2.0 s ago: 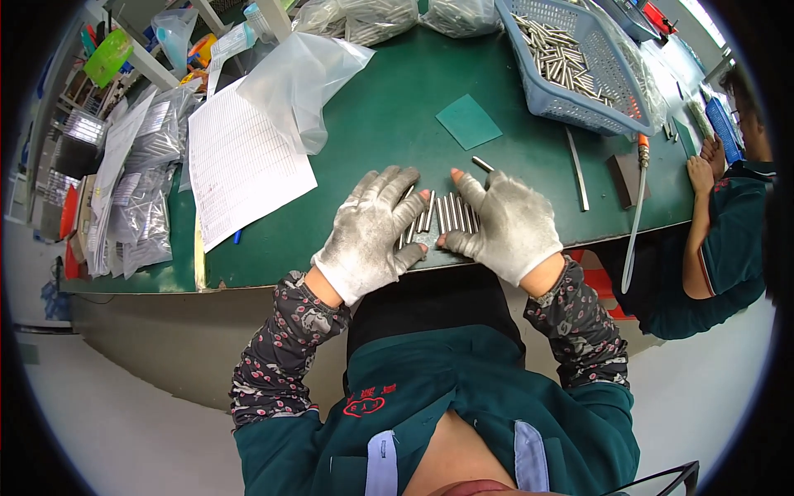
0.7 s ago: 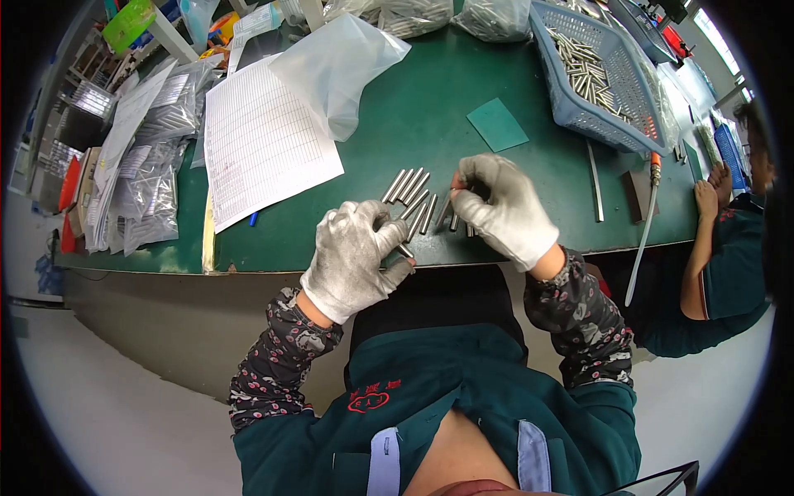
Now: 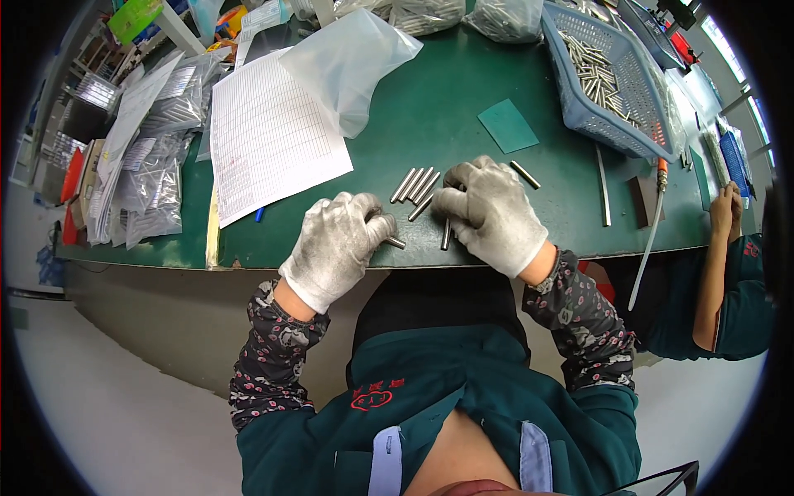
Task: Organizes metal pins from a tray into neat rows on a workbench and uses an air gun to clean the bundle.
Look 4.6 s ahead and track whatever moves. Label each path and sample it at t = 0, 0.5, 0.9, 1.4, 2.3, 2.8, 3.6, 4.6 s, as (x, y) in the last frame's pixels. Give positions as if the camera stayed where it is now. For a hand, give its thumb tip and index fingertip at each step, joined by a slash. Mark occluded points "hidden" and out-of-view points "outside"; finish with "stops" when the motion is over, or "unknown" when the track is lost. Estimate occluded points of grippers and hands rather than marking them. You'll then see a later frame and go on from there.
row of metal pins: (432, 205) (426, 202) (422, 198) (427, 204) (432, 221) (461, 219) (469, 229) (462, 229)
left hand: (372, 241)/(385, 227) (392, 249)/(376, 213) (413, 237)/(410, 208) (401, 204)/(411, 165) (376, 240)/(387, 194) (382, 223)/(403, 212) (451, 270)/(468, 178) (450, 257)/(458, 202)
right hand: (458, 220)/(434, 206) (442, 205)/(434, 188) (437, 208)/(435, 194) (441, 179)/(429, 169) (463, 214)/(458, 187) (493, 250)/(497, 181) (491, 223)/(499, 173) (476, 256)/(473, 205)

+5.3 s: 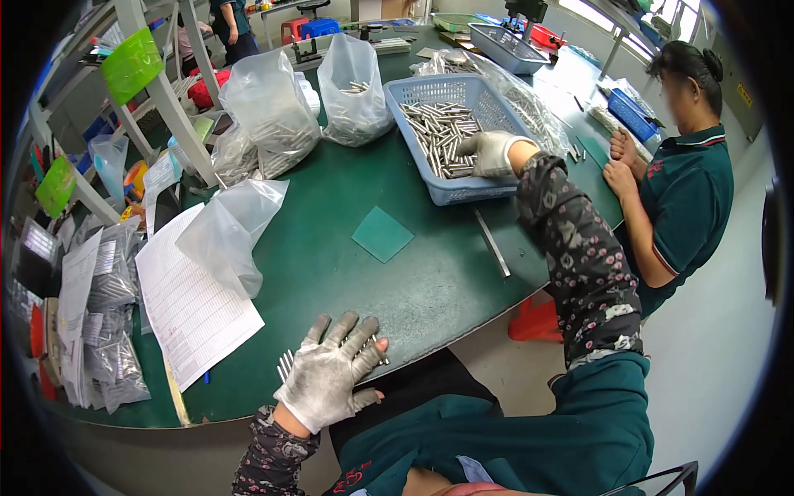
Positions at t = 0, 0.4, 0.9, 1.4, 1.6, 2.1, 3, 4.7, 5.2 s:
row of metal pins: (335, 360) (333, 361) (332, 360) (332, 360) (327, 357) (312, 366) stops
handful of metal pins: hidden hidden (454, 160) (480, 145) (413, 271) (406, 293) (404, 298) (413, 300) (420, 299)
left hand: (381, 396)/(384, 344) (380, 399)/(383, 348) (378, 397)/(386, 344) (377, 392)/(384, 340) (372, 390)/(379, 333) (421, 334)/(383, 279) (385, 321)/(391, 285) (397, 316)/(398, 288) (388, 310)/(401, 292)
right hand: (480, 169)/(457, 156) (460, 184)/(451, 163) (461, 174)/(456, 166) (461, 134)/(456, 133) (398, 259)/(395, 255) (418, 276)/(415, 263) (436, 279)/(436, 272) (430, 301)/(427, 284) (460, 279)/(448, 274)

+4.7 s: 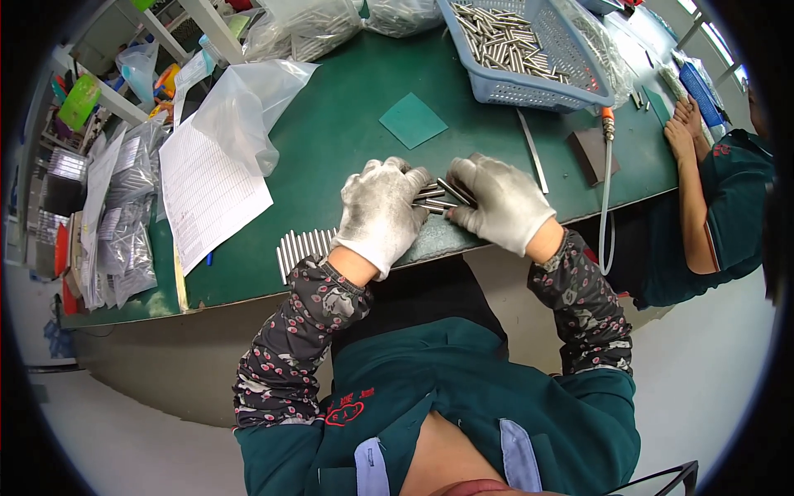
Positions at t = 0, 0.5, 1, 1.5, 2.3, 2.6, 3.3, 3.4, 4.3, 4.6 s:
row of metal pins: (315, 250) (315, 250) (315, 250) (357, 241) (349, 241) (335, 244) (320, 259) stops
handful of metal pins: (440, 197) (449, 198) (427, 211) (413, 227) hidden hidden hidden hidden hidden hidden
left hand: (421, 212)/(427, 181) (412, 205)/(429, 187) (391, 230)/(389, 182) (389, 268)/(371, 202) (334, 276)/(321, 215) (327, 277)/(317, 218) (336, 274)/(312, 207) (337, 272)/(312, 206) (350, 283)/(329, 213) (346, 279)/(328, 212)
right hand: (459, 201)/(459, 182) (497, 185)/(485, 177) (451, 239)/(431, 177) (414, 252)/(394, 199) (409, 257)/(388, 206) (399, 256)/(376, 210) (441, 200)/(437, 128) (488, 124)/(488, 68) (551, 57)/(541, 72) (554, 62)/(544, 73)

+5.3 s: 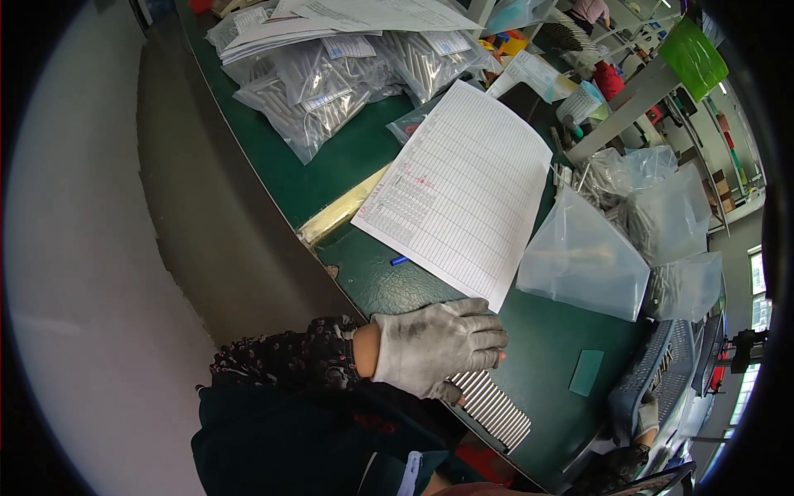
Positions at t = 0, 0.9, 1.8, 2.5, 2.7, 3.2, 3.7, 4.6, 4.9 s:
printed paper form: (462, 192) (462, 192) (464, 182) (614, 171) (558, 209) (562, 265) (566, 264) (584, 252) (583, 255)
left hand: (461, 408)/(501, 354) (460, 403)/(500, 352) (465, 397)/(478, 362) (458, 375)/(501, 347) (460, 374)/(504, 345) (459, 372)/(506, 332) (463, 382)/(507, 337) stops
right hand: (644, 391)/(631, 388) (548, 363)/(559, 331) (455, 278)/(460, 228) (659, 282)/(668, 243) (642, 298)/(647, 260) (640, 325)/(650, 283) (635, 323)/(658, 289) (648, 327)/(673, 301) (648, 325)/(673, 301)

